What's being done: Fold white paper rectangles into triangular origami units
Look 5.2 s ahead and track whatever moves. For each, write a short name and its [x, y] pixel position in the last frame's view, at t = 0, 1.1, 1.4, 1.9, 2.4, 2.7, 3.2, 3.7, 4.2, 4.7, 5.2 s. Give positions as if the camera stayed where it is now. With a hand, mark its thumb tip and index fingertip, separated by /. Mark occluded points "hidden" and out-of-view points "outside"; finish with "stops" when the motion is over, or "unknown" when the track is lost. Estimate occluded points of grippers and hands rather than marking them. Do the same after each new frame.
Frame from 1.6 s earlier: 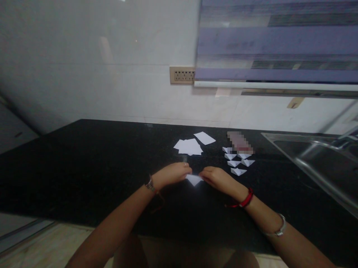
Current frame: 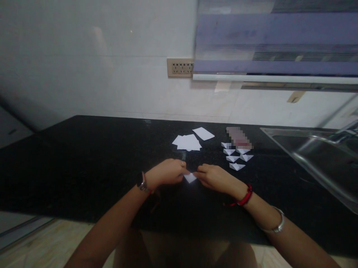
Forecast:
folded white paper: [190, 177] [191, 177] [191, 177] [190, 177] [191, 174] [191, 175] [193, 159] [193, 160] [195, 163] [192, 161] [197, 164]
left hand: [183, 175]/[187, 177] [181, 174]/[188, 176] [180, 174]/[188, 176] [171, 174]/[177, 176] [187, 174]/[186, 171] [186, 175]/[187, 171] [192, 159]/[189, 157] [194, 162]/[191, 160] [192, 164]/[191, 157] [193, 164]/[191, 157] [196, 163]/[196, 161]
right hand: [201, 179]/[195, 178] [206, 178]/[207, 180] [201, 181]/[196, 180] [203, 180]/[200, 181] [199, 176]/[195, 171] [198, 174]/[196, 174] [203, 167]/[200, 168] [200, 166]/[195, 162] [201, 167]/[194, 163] [199, 167]/[193, 163] [202, 166]/[196, 160]

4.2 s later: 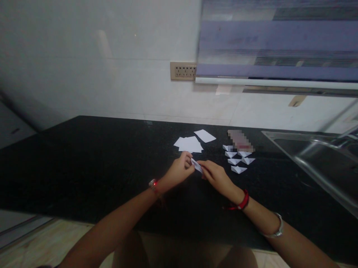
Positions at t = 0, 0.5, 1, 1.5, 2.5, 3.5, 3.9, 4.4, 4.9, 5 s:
folded white paper: [197, 165] [194, 163] [198, 166] [202, 167] [201, 166] [202, 170] [202, 170] [200, 173] [199, 179] [201, 178]
left hand: [194, 166]/[193, 159] [195, 166]/[192, 159] [197, 165]/[197, 164] [199, 167]/[201, 162] [196, 167]/[195, 165] [200, 169]/[201, 164] [202, 172]/[198, 167] [200, 167]/[197, 169] stops
right hand: [203, 169]/[195, 165] [201, 169]/[194, 165] [203, 168]/[197, 162] [205, 166]/[201, 163] [204, 167]/[199, 161] [207, 167]/[202, 165] [208, 169]/[199, 166] [204, 171]/[199, 170] [201, 176]/[200, 175] [201, 173]/[200, 174]

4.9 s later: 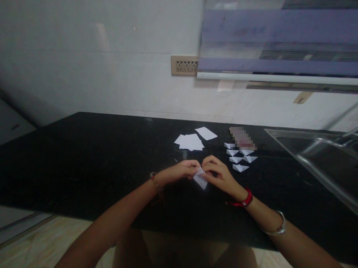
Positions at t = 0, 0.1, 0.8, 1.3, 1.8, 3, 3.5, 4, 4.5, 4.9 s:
folded white paper: [200, 178] [202, 176] [204, 170] [202, 170] [202, 171] [196, 171] [202, 166] stops
left hand: [202, 170]/[199, 173] [201, 167]/[198, 170] [200, 167]/[201, 165] [199, 165]/[199, 162] [199, 166]/[199, 163] [194, 167]/[194, 164] [200, 166]/[199, 164] stops
right hand: [202, 174]/[201, 174] [202, 172]/[201, 172] [203, 165]/[202, 165] [202, 164]/[201, 165] [201, 165]/[200, 168] [201, 170]/[199, 169] [204, 162]/[203, 160] [202, 164]/[205, 167] [204, 164]/[203, 167] [204, 164]/[203, 166]

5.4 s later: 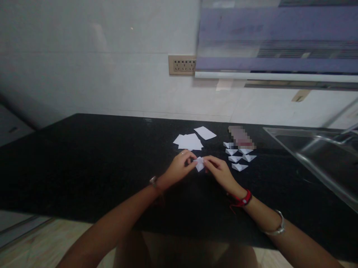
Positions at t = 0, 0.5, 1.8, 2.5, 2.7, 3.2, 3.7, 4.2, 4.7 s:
folded white paper: [200, 164] [199, 163] [197, 165] [195, 170] [198, 169] [198, 170] [200, 168] [200, 166] [200, 165]
left hand: [197, 162]/[196, 161] [198, 165]/[195, 165] [197, 165]/[195, 164] [200, 169]/[196, 167] [200, 169]/[197, 165] [200, 169]/[196, 163] [199, 170]/[196, 161] [200, 172]/[196, 163] [198, 165]/[196, 166]
right hand: [204, 161]/[200, 162] [202, 165]/[201, 166] [201, 167]/[199, 156] [201, 166]/[200, 168] [203, 163]/[202, 166] [202, 166]/[201, 168] [202, 164]/[202, 166] [202, 165]/[200, 166] [200, 169]/[199, 166]

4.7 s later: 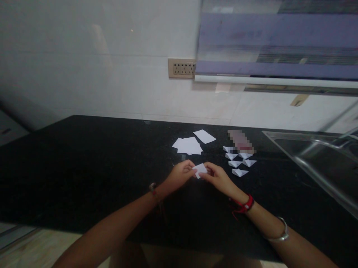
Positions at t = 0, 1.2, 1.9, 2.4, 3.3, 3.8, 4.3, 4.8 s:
folded white paper: [200, 170] [199, 172] [201, 173] [194, 173] stops
left hand: [198, 171]/[196, 171] [198, 170]/[194, 171] [201, 173]/[195, 173] [192, 171]/[193, 167] [195, 180]/[194, 177] [192, 174]/[193, 176] [190, 172]/[189, 175] [190, 172]/[188, 172]
right hand: [199, 174]/[198, 171] [202, 168]/[201, 177] [202, 169]/[200, 172] [200, 177]/[197, 169] [200, 178]/[200, 180] [200, 176]/[200, 178] [200, 171]/[201, 175] [200, 170]/[201, 174]

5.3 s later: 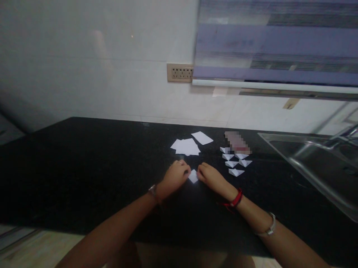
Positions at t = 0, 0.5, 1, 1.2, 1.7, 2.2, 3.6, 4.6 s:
left hand: [188, 172]/[190, 174] [183, 178]/[191, 180] [185, 179]/[193, 179] [187, 179]/[195, 178] [186, 179]/[195, 178] [184, 179]/[193, 179] [189, 176]/[190, 175] [190, 175]/[191, 176]
right hand: [198, 172]/[199, 175] [199, 171]/[199, 174] [200, 175]/[198, 178] [204, 177]/[197, 179] [208, 180]/[198, 181] [207, 180]/[197, 179] [200, 177]/[195, 176] [201, 175]/[199, 176]

